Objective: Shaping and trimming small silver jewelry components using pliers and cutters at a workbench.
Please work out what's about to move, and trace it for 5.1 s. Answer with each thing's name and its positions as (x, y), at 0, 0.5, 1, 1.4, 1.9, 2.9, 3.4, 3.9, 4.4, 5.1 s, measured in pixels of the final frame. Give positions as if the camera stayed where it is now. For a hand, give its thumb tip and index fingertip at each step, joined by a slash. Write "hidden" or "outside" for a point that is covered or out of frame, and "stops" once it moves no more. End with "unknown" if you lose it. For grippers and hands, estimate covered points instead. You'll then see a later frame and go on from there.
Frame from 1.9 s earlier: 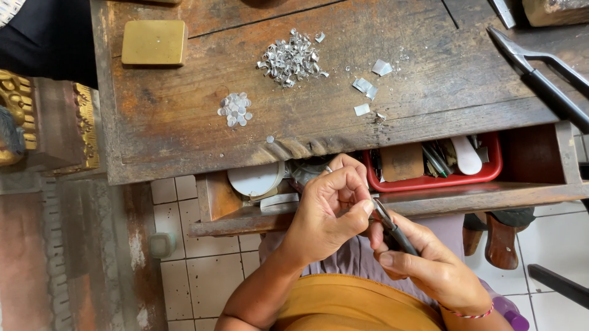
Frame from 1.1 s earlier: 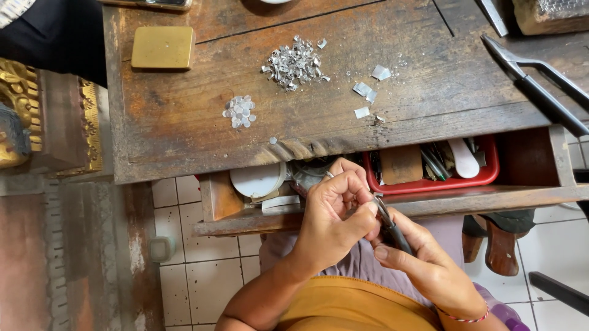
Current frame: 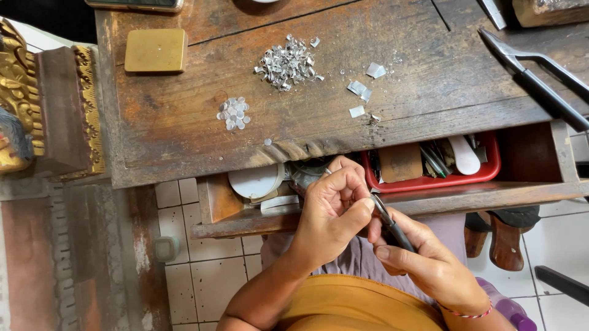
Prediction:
left hand: (370, 202)/(362, 210) (369, 200)/(363, 207) (368, 210)/(360, 221) (365, 205)/(358, 214) (360, 203)/(356, 211) (363, 204)/(357, 211) (376, 208)/(367, 218) (372, 215)/(365, 221) (371, 205)/(367, 214) (381, 200)/(372, 208)
right hand: (375, 249)/(374, 244) (378, 250)/(380, 247) (375, 246)/(366, 231) (373, 249)/(370, 243) (373, 254)/(374, 249) (376, 256)/(372, 247) (376, 246)/(368, 229) (377, 251)/(370, 239) (380, 253)/(376, 246) (381, 245)/(379, 241)

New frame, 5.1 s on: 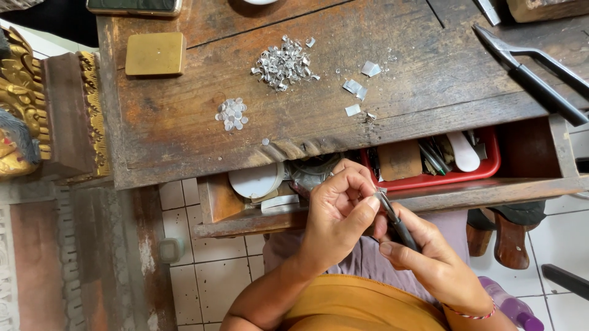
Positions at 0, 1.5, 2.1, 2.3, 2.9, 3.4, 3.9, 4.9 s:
small black-handled cutters: (397, 225) (397, 240) (446, 179) (408, 104) (391, 68) (408, 79) (417, 71) (415, 68)
tiny silver bezel setting: (380, 193) (344, 184) hidden hidden hidden hidden hidden hidden
small flat silver disc: (265, 142) (265, 142) (265, 142) (265, 142) (278, 139) (289, 136) (302, 121) (334, 82)
left hand: (378, 197)/(369, 205) (344, 191)/(338, 198) (297, 63)/(300, 64) (253, 19)/(256, 28) (276, 147)/(284, 152) (293, 159)/(297, 170) (335, 86)/(325, 90) (338, 93)/(317, 78)
right hand: (380, 242)/(378, 239) (383, 265)/(385, 257) (422, 199)/(412, 183) (387, 111)/(390, 93) (373, 71)/(382, 61) (400, 71)/(397, 57) (410, 70)/(403, 48) (406, 64)/(398, 49)

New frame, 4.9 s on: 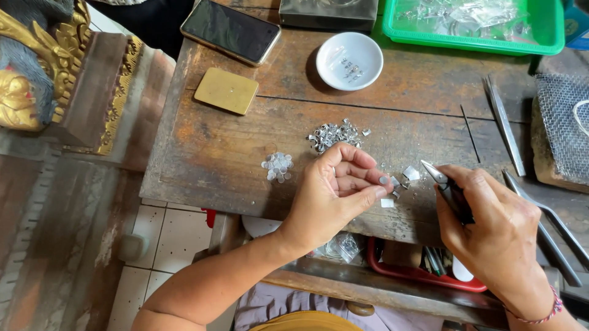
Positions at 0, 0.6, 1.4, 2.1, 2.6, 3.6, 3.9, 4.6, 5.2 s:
small black-handled cutters: (452, 192) (442, 201) (440, 199) (441, 198) (441, 197) (441, 198) (440, 198) (437, 201) (427, 209)
left hand: (385, 192)/(370, 172) (388, 194)/(389, 177) (390, 196)/(390, 181) (382, 193)/(382, 165) (389, 194)/(391, 182) (386, 191)/(388, 185) (385, 193)/(391, 178) (387, 192)/(385, 182) (385, 188)/(379, 169)
right hand: (445, 186)/(442, 172) (443, 196)/(427, 173) (444, 194)/(427, 174) (444, 194)/(428, 171) (443, 194)/(427, 172) (444, 195)/(429, 174) (445, 194)/(429, 174) (442, 196)/(424, 176) (424, 202)/(412, 182)

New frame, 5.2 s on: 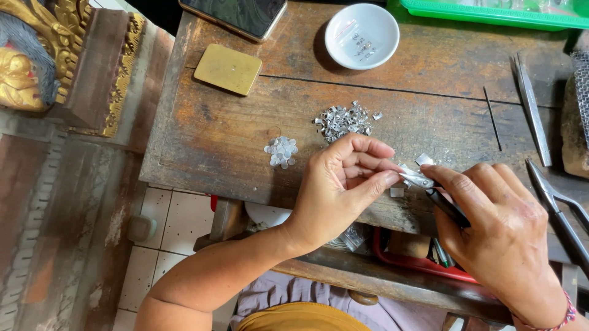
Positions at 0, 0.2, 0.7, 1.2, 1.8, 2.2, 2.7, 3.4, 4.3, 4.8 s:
small black-handled cutters: (440, 200) (437, 199) (437, 200) (436, 203) (437, 205) (458, 189) (458, 183) (453, 186) (448, 179) (449, 183)
small flat silver disc: (400, 174) (400, 176) (400, 177) (401, 177) (401, 179) (399, 174) (394, 167) (395, 172) (381, 191) (389, 186)
left hand: (395, 176)/(390, 156) (400, 183)/(391, 160) (401, 185)/(388, 167) (403, 187)/(390, 167) (400, 185)/(391, 169) (397, 178)/(401, 171) (388, 172)/(397, 159) (398, 184)/(392, 169) (321, 164)/(324, 154) (372, 191)/(372, 187)
right hand: (437, 192)/(425, 170) (436, 194)/(423, 172) (437, 198)/(420, 174) (437, 201)/(419, 173) (440, 210)/(419, 177) (462, 193)/(447, 159) (463, 191)/(448, 157) (459, 192)/(442, 160) (455, 183)/(438, 155) (454, 190)/(441, 156)

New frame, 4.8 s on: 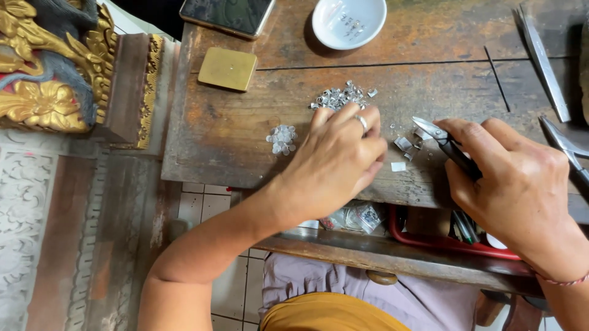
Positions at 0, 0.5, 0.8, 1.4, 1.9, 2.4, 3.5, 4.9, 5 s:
small black-handled cutters: (453, 150) (388, 226) (470, 170) (468, 158) (450, 156) (437, 165) (436, 169) (440, 175) (441, 175)
small flat silver disc: (380, 156) (386, 148) (391, 143) (393, 145) (391, 144) (388, 141) (390, 144) stops
left hand: (373, 166)/(371, 162) (373, 168)/(365, 163) (394, 152)/(381, 145) (391, 151)/(383, 138) (393, 154)/(381, 137) (389, 146)/(376, 132) (391, 151)/(377, 135) (392, 153)/(382, 140) (391, 152)/(381, 140)
right hand: (459, 157)/(441, 123) (390, 213)/(367, 195) (467, 158)/(445, 140) (444, 149)/(453, 136) (439, 150)/(435, 119) (438, 159)/(418, 130) (438, 163)/(415, 135) (443, 178)/(417, 142) (444, 180)/(417, 143)

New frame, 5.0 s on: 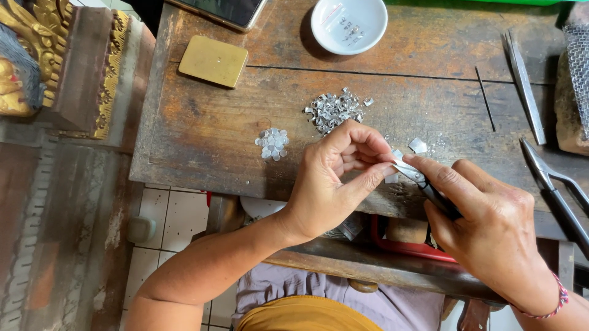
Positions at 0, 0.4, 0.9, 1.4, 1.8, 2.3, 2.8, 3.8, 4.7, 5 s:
small black-handled cutters: (433, 191) (433, 189) (432, 190) (431, 190) (432, 188) (430, 189) (430, 190) (431, 189) (448, 178) (435, 183)
left hand: (392, 169)/(384, 155) (396, 172)/(385, 147) (396, 169)/(379, 148) (393, 170)/(381, 149) (396, 170)/(381, 142) (395, 170)/(378, 145) (387, 167)/(379, 149) (393, 169)/(379, 142) (388, 162)/(376, 137) (389, 161)/(390, 156)
right hand: (435, 196)/(412, 158) (438, 192)/(414, 157) (433, 190)/(411, 156) (435, 199)/(412, 162) (436, 193)/(413, 160) (433, 196)/(410, 159) (435, 202)/(411, 162) (433, 193)/(411, 160) (449, 184)/(429, 147) (436, 186)/(416, 151)

